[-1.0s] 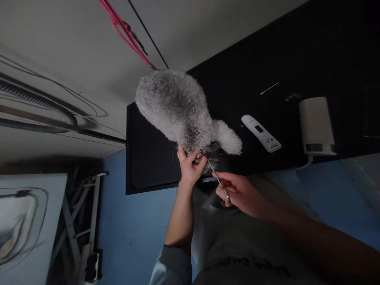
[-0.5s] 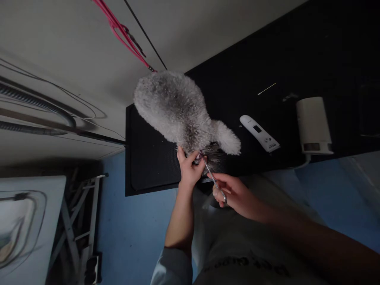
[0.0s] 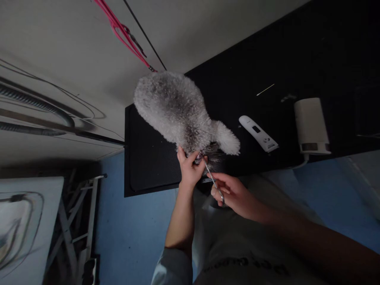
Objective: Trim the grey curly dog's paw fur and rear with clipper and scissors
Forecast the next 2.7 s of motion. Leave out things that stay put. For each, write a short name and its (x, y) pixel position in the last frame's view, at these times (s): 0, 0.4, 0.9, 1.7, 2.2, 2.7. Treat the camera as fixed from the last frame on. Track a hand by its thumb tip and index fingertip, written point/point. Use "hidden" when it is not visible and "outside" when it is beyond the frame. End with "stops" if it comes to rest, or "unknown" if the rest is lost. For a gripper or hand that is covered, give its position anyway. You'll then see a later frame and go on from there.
metal grooming scissors: (214, 181) (215, 181) (215, 181) (217, 181) (220, 184) (222, 183)
right hand: (209, 191)/(206, 179) (211, 190)/(207, 178) (210, 189)/(209, 183) (212, 191)/(210, 182) (216, 196)/(213, 184) (220, 198)/(213, 182)

